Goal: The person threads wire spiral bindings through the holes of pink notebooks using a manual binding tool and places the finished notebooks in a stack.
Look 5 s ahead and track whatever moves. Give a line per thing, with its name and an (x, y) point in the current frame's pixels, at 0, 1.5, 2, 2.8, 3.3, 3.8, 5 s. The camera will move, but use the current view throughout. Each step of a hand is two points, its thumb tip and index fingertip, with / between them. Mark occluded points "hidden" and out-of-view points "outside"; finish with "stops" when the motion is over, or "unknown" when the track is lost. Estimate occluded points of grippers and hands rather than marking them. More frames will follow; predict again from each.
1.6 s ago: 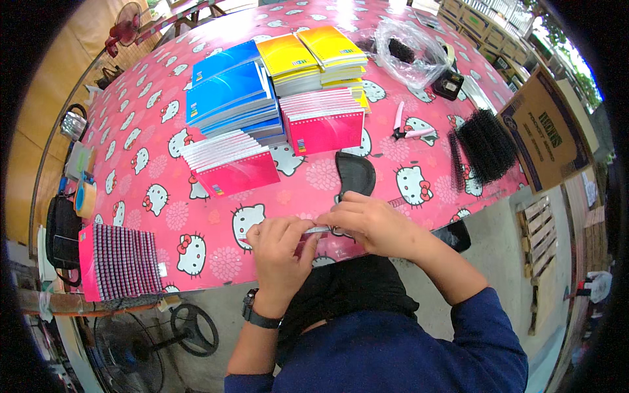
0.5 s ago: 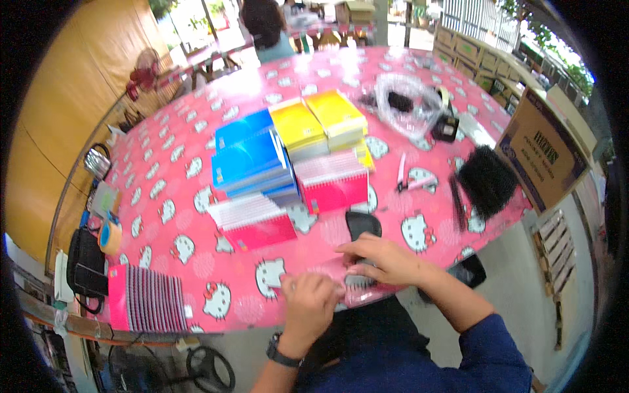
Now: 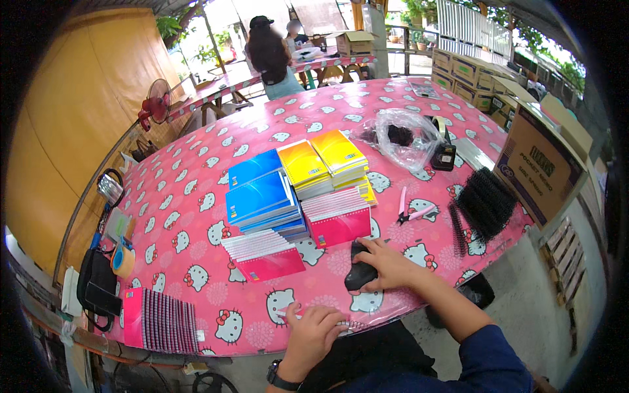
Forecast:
black rubber binding pad: (360, 269) (339, 295) (334, 303) (315, 287) (325, 329) (325, 303) (373, 263)
pink notebook: (316, 319) (315, 316) (324, 320) (321, 316) (300, 316) (324, 320) (310, 330)
black wire spiral: (351, 324) (353, 315) (347, 318) (346, 307) (305, 306) (333, 316) (320, 316)
left hand: (346, 329)/(341, 317) (313, 315)/(270, 285) (316, 320)/(299, 313) (317, 312)/(304, 304) (311, 309)/(305, 304) (323, 321)/(306, 312) (330, 323)/(314, 326)
right hand: (365, 290)/(355, 261) (345, 301)/(334, 297) (341, 300)/(327, 297) (326, 310)/(310, 280) (346, 346)/(315, 325) (329, 306)/(316, 297) (328, 326)/(314, 307)

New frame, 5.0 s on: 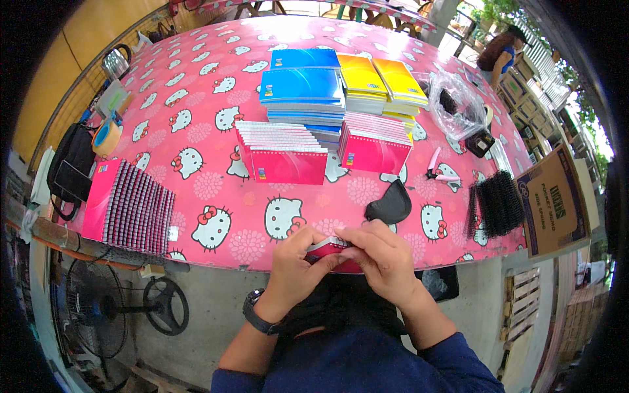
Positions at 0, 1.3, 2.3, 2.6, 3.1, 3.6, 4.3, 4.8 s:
pink notebook: (332, 255) (182, 290) (108, 195) (98, 193) stops
pink notebook: (289, 167) (289, 167) (289, 167) (289, 167) (295, 172) (320, 240) (335, 249) (333, 242)
black wire spiral: (339, 242) hidden (130, 200) hidden hidden hidden hidden hidden
black wire spiral: hidden hidden hidden hidden hidden hidden (466, 201) (451, 214)
left hand: (345, 254)/(324, 252) (219, 270)/(197, 252) (90, 217)/(92, 214) (74, 257)/(67, 248) (245, 212)/(211, 189) (303, 238)/(286, 211) (328, 246)/(337, 238) (333, 244)/(345, 233)
right hand: (344, 257)/(341, 228) (214, 281)/(192, 247) (121, 153)/(121, 147) (221, 171)/(217, 156) (327, 182)/(328, 169) (334, 221)/(333, 215) (468, 206)/(472, 204) (451, 215)/(448, 197)

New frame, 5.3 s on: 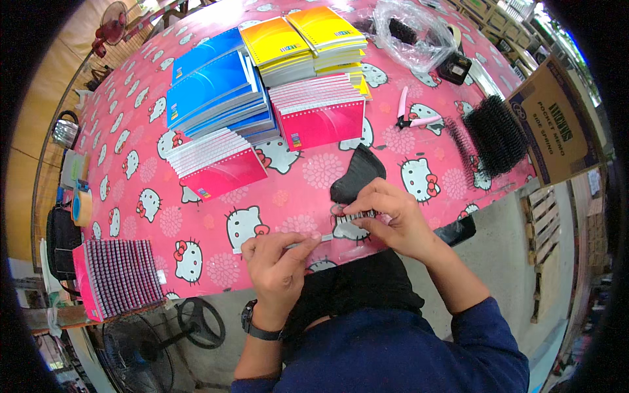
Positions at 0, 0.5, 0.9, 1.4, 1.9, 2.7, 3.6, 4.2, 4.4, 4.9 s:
black rubber binding pad: (360, 175) (360, 175) (360, 179) (349, 201) (347, 246) (323, 217) (289, 224) (285, 220) (328, 187) (297, 211)
pink notebook: (300, 246) (312, 248) (303, 254) (300, 257) (297, 253) (284, 253) (303, 252) (308, 246) (303, 235) (295, 255)
black wire spiral: (356, 216) (347, 243) (355, 256) (364, 265) (369, 262) (348, 248) (310, 254) (299, 247) (291, 229) (286, 242)
left hand: (305, 251)/(315, 239) (323, 251)/(319, 233) (335, 263)/(325, 248) (320, 265)/(309, 254) (311, 257)/(305, 246) (293, 247)/(251, 215) (293, 246)/(272, 238) (296, 241)/(276, 230) (291, 234)/(275, 224) (306, 236)/(289, 228)
right hand: (359, 227)/(349, 215) (352, 241)/(336, 219) (362, 203)/(362, 155) (366, 227)/(349, 197) (367, 250)/(342, 237) (330, 232)/(318, 220) (318, 232)/(299, 228) (302, 218)/(290, 201) (345, 202)/(338, 175) (299, 243)/(288, 221)

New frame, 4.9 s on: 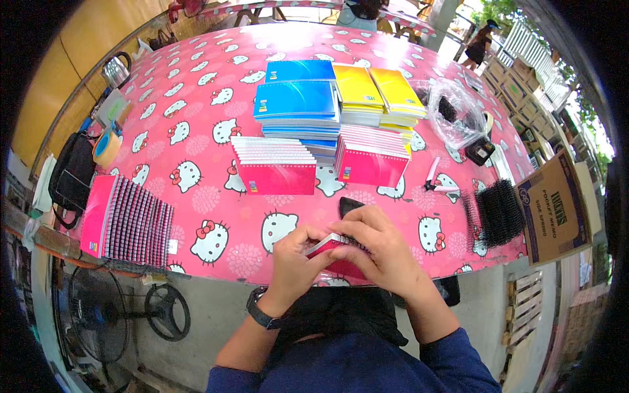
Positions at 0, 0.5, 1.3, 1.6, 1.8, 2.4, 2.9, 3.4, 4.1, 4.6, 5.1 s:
pink notebook: (336, 257) (319, 260) (166, 269) (85, 225) (99, 216) (108, 210) (99, 207) stops
pink notebook: (278, 180) (278, 180) (278, 180) (278, 180) (278, 180) (278, 180) (275, 179) (283, 242) (310, 254) stops
black wire spiral: (344, 240) (332, 247) (137, 238) (97, 232) (107, 215) (121, 216) (103, 217) (103, 217) hidden hidden hidden
black wire spiral: hidden hidden hidden hidden hidden hidden hidden hidden (467, 202) (483, 188) (368, 244)
left hand: (338, 249)/(327, 239) (323, 250)/(310, 244) (189, 272)/(164, 255) (82, 241)/(72, 233) (84, 221)/(85, 215) (82, 230)/(92, 211) (81, 340)/(68, 304) (268, 247)/(262, 227) (299, 259)/(313, 247) (311, 253)/(317, 244) (319, 256)/(321, 247)
right hand: (340, 250)/(339, 228) (321, 257)/(320, 233) (164, 243)/(159, 231) (105, 170)/(105, 158) (116, 169)/(118, 159) (122, 163)/(120, 158) (287, 171)/(281, 158) (308, 250)/(308, 236) (458, 204)/(463, 201) (479, 198)/(476, 188) (360, 253)/(357, 241)

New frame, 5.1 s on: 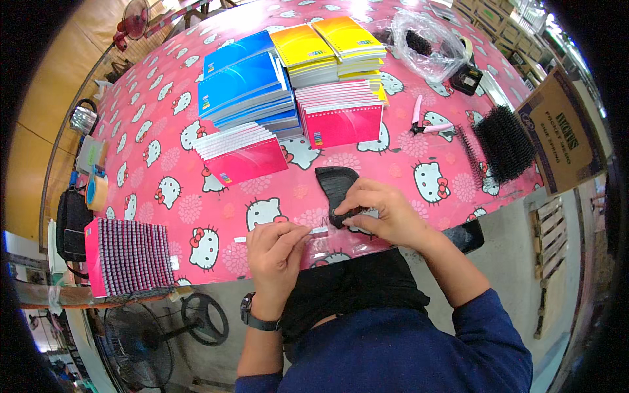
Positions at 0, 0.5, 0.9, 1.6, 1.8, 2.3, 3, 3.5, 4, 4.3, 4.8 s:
black rubber binding pad: (337, 189) (337, 189) (337, 189) (319, 199) (324, 194) (321, 217) (300, 215) (298, 223) (294, 192) (310, 186) (310, 186)
pink notebook: (300, 238) (296, 238) (320, 237) hidden hidden hidden (280, 239) (295, 247) (300, 240) (280, 242) (228, 285)
black wire spiral: (356, 212) (371, 199) (348, 232) (319, 250) (317, 248) (313, 243) (321, 242) (327, 245) (310, 232) (278, 227) (232, 261)
left hand: (306, 237)/(304, 228) (306, 237)/(307, 227) (326, 244)/(321, 231) (306, 249)/(292, 230) (307, 247)/(295, 232) (300, 241)/(273, 217) (272, 230)/(250, 211) (296, 242)/(271, 229) (300, 238)/(275, 224) (294, 233)/(274, 221) (247, 265)/(229, 262)
right hand: (350, 224)/(342, 212) (354, 222)/(348, 223) (346, 238)/(329, 208) (325, 228)/(308, 190) (319, 222)/(313, 192) (312, 228)/(306, 229) (308, 219)/(301, 219) (299, 220)/(298, 210) (296, 206)/(293, 177) (268, 248)/(262, 222) (232, 272)/(227, 260)

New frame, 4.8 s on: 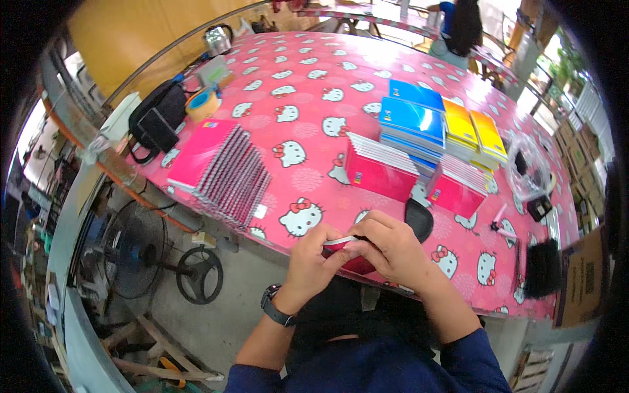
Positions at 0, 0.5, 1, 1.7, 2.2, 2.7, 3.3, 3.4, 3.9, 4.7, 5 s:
pink notebook: (351, 253) (253, 231) (203, 205) (207, 151) (204, 143) stops
pink notebook: (456, 196) (456, 196) (456, 196) (456, 196) (456, 196) (453, 191) (400, 258) (415, 267) (416, 264) stops
black wire spiral: (360, 239) hidden hidden (191, 139) (180, 148) hidden hidden hidden hidden hidden hidden
black wire spiral: hidden hidden hidden hidden hidden hidden hidden hidden (516, 249) (453, 275) (450, 275)
left hand: (352, 250)/(340, 240) (262, 216)/(248, 215) (219, 187)/(205, 187) (173, 159)/(183, 150) (133, 210)/(126, 196) (383, 216)/(379, 193) (402, 252)/(402, 237) (417, 265)/(423, 253) (419, 266)/(429, 263) (426, 269)/(433, 262) (427, 270)/(433, 262)
right hand: (352, 247)/(355, 236) (257, 218)/(248, 205) (207, 191)/(202, 172) (229, 119)/(233, 117) (366, 156)/(368, 148) (453, 181)/(460, 178) (417, 272)/(422, 263) (417, 276)/(421, 266) (517, 254)/(519, 255) (442, 279)/(444, 268) (443, 281)/(445, 268)

